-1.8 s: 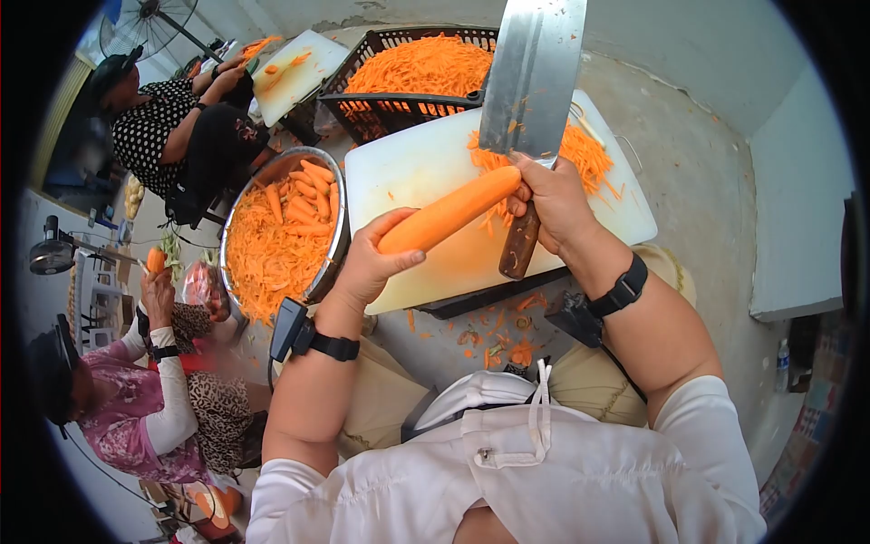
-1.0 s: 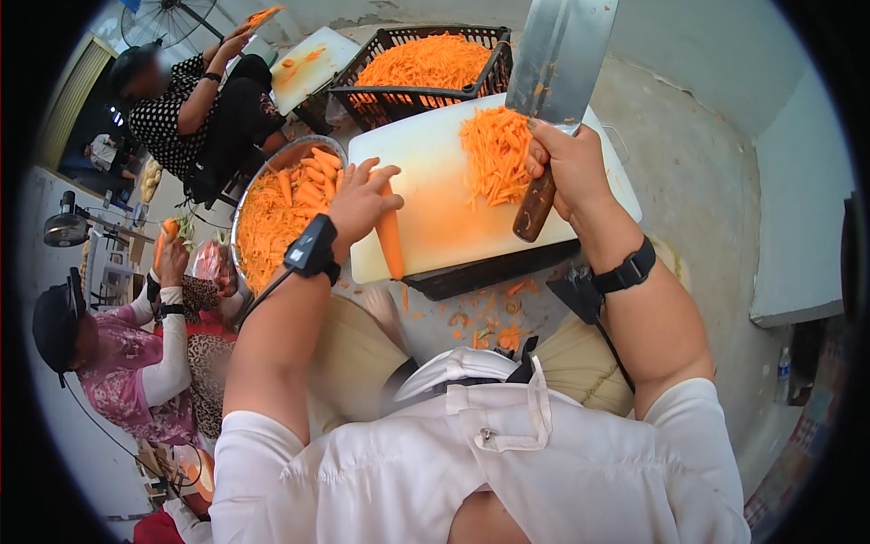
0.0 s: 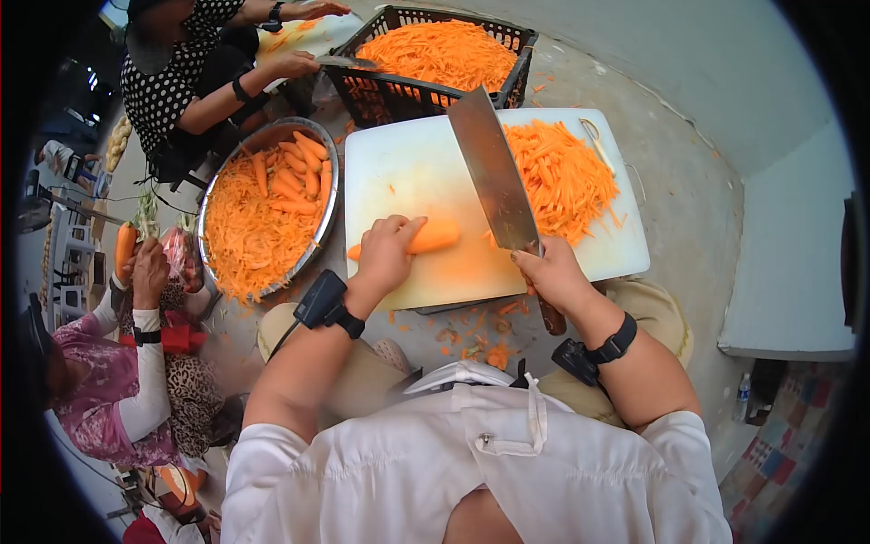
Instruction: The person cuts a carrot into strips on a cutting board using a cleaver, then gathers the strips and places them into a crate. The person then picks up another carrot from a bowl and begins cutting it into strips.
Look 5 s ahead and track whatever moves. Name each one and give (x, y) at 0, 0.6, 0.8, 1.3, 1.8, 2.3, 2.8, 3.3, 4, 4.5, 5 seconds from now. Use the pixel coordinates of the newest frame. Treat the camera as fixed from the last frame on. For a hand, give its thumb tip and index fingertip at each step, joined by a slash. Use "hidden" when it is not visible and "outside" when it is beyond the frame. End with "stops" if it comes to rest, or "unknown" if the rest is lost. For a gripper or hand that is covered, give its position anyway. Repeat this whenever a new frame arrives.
cleaver with wooden handle: (495, 174) (468, 191) (451, 209) (415, 208) (418, 200) (412, 200) (412, 200) (412, 200) (471, 155) (481, 183) (473, 170)
pile of carrot strips: (560, 180) (560, 180) (560, 180) (560, 180) (560, 180) (533, 180) (544, 183) (550, 174) (548, 181) stops
left hand: (410, 258)/(417, 220) (433, 263)/(435, 236) (438, 268)/(441, 246) (439, 264)/(442, 238) (436, 267)/(439, 245) (444, 274)/(442, 238) (484, 181)/(470, 151) (479, 147)/(470, 134) (422, 148)/(418, 129) (437, 241)/(439, 223) (401, 269)/(403, 252)
right hand: (514, 255)/(514, 263) (500, 257)/(500, 256) (496, 256)/(501, 251) (474, 255)/(475, 240) (471, 241)/(464, 221) (536, 161)/(567, 125) (572, 197)/(599, 159) (513, 239)/(507, 208) (507, 247)/(502, 217) (507, 270)/(509, 261) (495, 288)/(495, 274)

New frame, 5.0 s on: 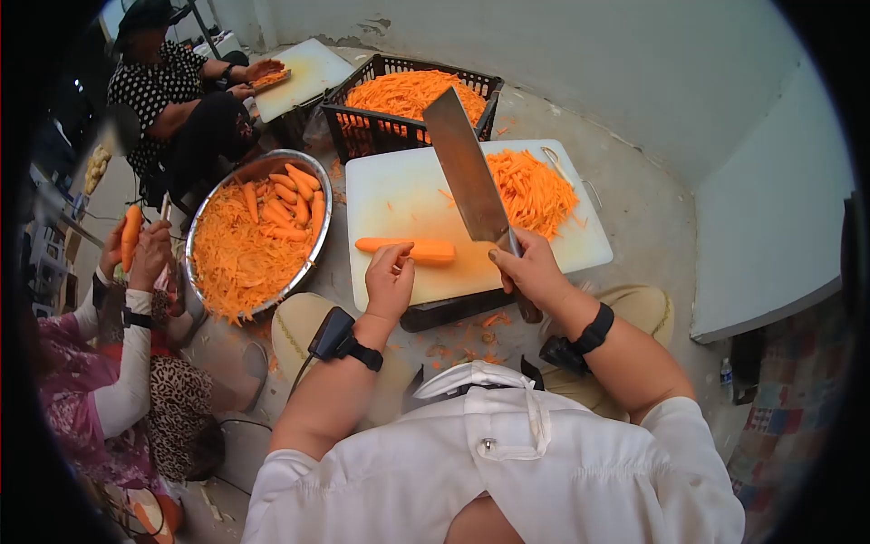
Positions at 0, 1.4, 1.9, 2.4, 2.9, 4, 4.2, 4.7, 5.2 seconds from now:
cleaver with wooden handle: (469, 170) (418, 214) (408, 216) stops
pile of carrot strips: (530, 194) (530, 194) (530, 194) (530, 194) (530, 194) (530, 194) (530, 194) (512, 183) (509, 189)
left hand: (407, 260)/(409, 245) (455, 252)/(459, 234) (473, 257)/(486, 255) (509, 325)/(517, 328) (436, 322)/(432, 322) (506, 152)/(474, 160) unknown
right hand: (495, 256)/(493, 247) (473, 235)/(457, 219) (467, 238)/(453, 223) (492, 274)/(479, 257) (626, 302)/(616, 288) (571, 176)/(577, 190) (557, 159)/(569, 172) (533, 166)/(545, 177) (513, 171)/(512, 187)

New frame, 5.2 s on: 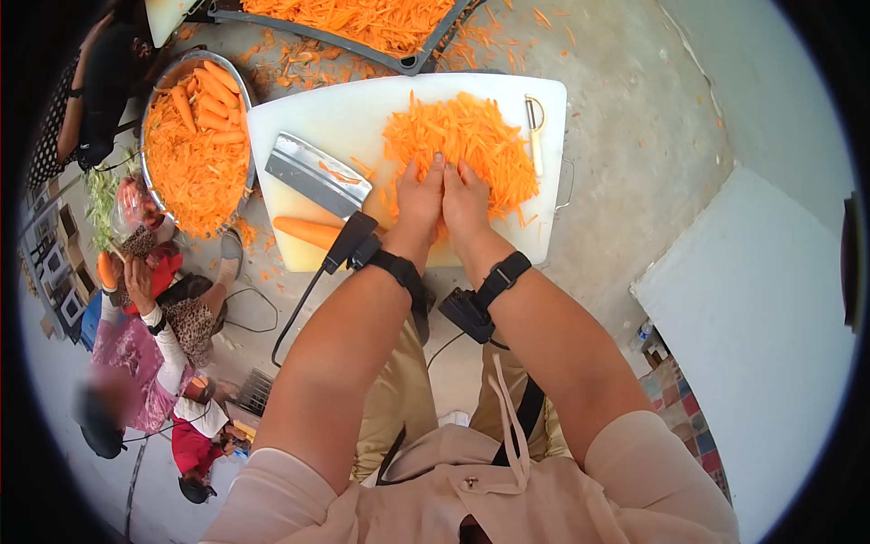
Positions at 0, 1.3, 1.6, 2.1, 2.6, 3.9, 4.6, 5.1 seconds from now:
pile of carrot strips: (455, 152) (441, 167) (452, 166) (452, 152) (450, 148) (451, 165) stops
cream vegetable peeler: (536, 133) (536, 133) (536, 133) (536, 133) (536, 133) (536, 133) (548, 122) (552, 116)
left hand: (438, 155)/(431, 157) (347, 104)/(348, 116) (395, 147)/(380, 146) (441, 152)/(415, 156) (444, 181)/(443, 178) (395, 204)/(392, 200) (415, 224)/(406, 210) (395, 118)/(383, 94)
right hand: (450, 166)/(454, 162) (491, 155)/(487, 153) (513, 168)/(520, 163) (466, 156)/(473, 155) (469, 189)/(466, 181) (530, 196)/(535, 189) (541, 153)/(553, 152) (497, 129)/(501, 99)

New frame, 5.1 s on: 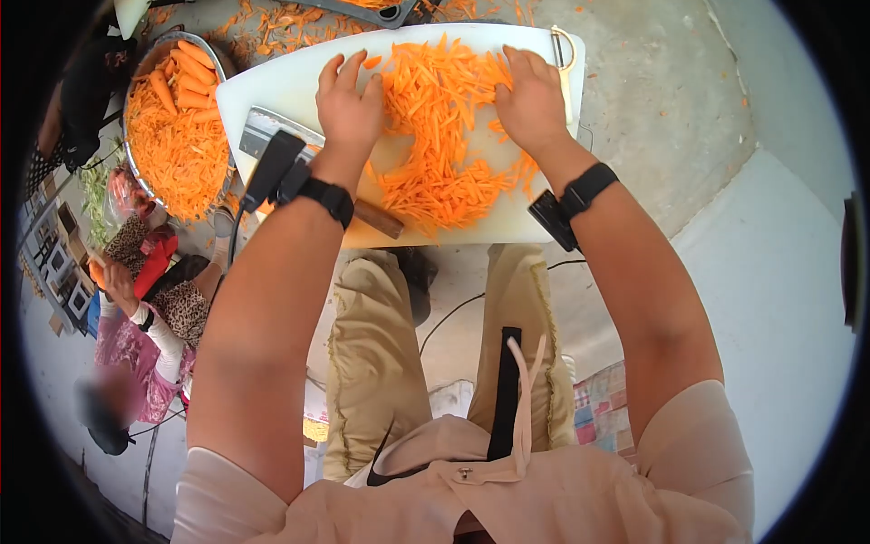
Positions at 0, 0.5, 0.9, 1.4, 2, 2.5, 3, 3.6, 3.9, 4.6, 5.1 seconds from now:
pile of carrot strips: (438, 133) (441, 163) (449, 158) (451, 156) (448, 159) (450, 150) (455, 150) (460, 153) (453, 149) (441, 130) outside
left hand: (374, 79)/(358, 52) (408, 126)/(427, 97) (387, 154)/(392, 109) (389, 209)/(392, 180) (383, 237)/(386, 211) (371, 232)/(373, 215) (341, 157)/(341, 143) (389, 145)/(380, 133) (430, 137)/(402, 131) (430, 172)/(428, 165) outside
right hand: (499, 87)/(503, 52) (449, 130)/(438, 91) (525, 148)/(537, 106) (475, 227)/(469, 197) (424, 264)/(412, 251) (423, 224)/(415, 188) (384, 199)/(373, 163) (536, 191)/(550, 172) (474, 141)/(478, 136) (463, 171)/(455, 170) outside

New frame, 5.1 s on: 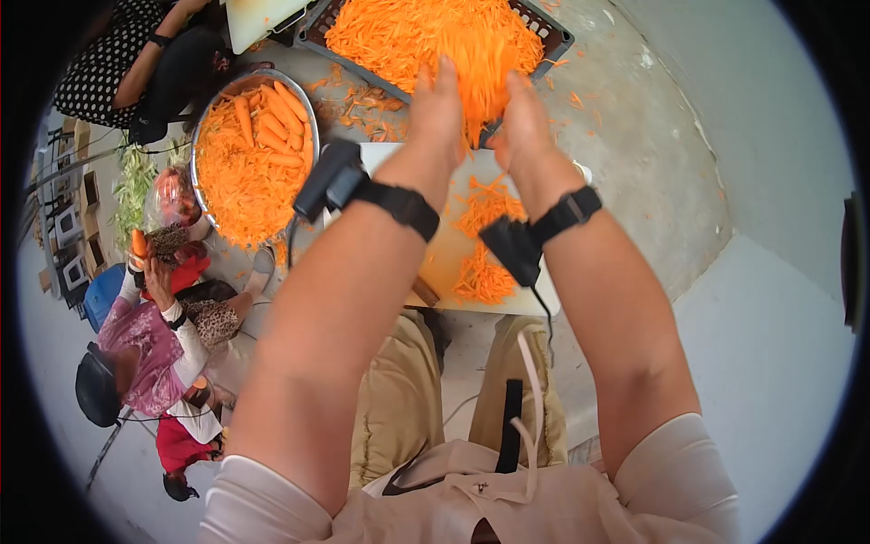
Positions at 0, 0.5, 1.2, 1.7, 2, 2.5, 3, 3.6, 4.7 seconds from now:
pile of carrot strips: (478, 75) (486, 229) (485, 236) (484, 218) (484, 218) (484, 218) (484, 218) (483, 218) (489, 228)
left hand: (444, 57)/(437, 66) (448, 242)/(442, 239) (464, 305)/(471, 295) (455, 287)/(457, 271) (442, 277)/(428, 265) (395, 227)/(379, 216) (439, 260)/(433, 243) (467, 255)/(463, 244) (461, 220)/(449, 205)
right hand: (509, 75)/(506, 82) (506, 260)/(505, 254) (496, 309)/(490, 301) (537, 293)/(538, 284) (545, 290)/(553, 284) (517, 267)/(524, 251) (528, 262)/(533, 247) (519, 239)/(517, 219) (529, 247)/(534, 204)

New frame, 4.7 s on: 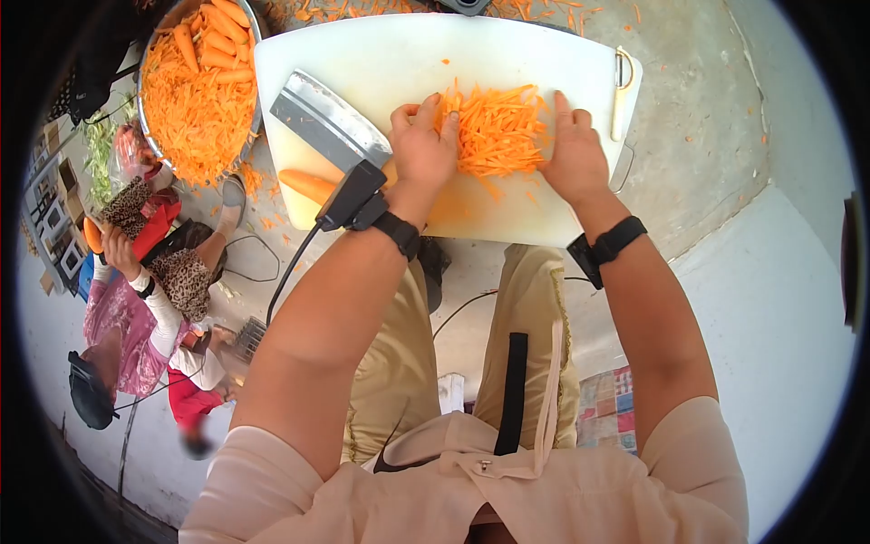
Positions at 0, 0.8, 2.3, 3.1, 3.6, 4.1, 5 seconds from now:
pile of carrot strips: (495, 129) (492, 112) (477, 138) (490, 120) (495, 126) (498, 139) (493, 146)
left hand: (453, 117)/(435, 97) (489, 116)/(494, 116) (475, 195)/(484, 185) (473, 169)/(481, 157) (465, 154)/(470, 126) (483, 89)/(492, 78) (460, 163)/(470, 130)
right hand: (552, 159)/(562, 100) (481, 150)/(495, 111) (497, 186)/(479, 167) (537, 172)/(528, 168) (543, 153)/(540, 130) (500, 77)/(498, 65) (525, 163)/(514, 126)

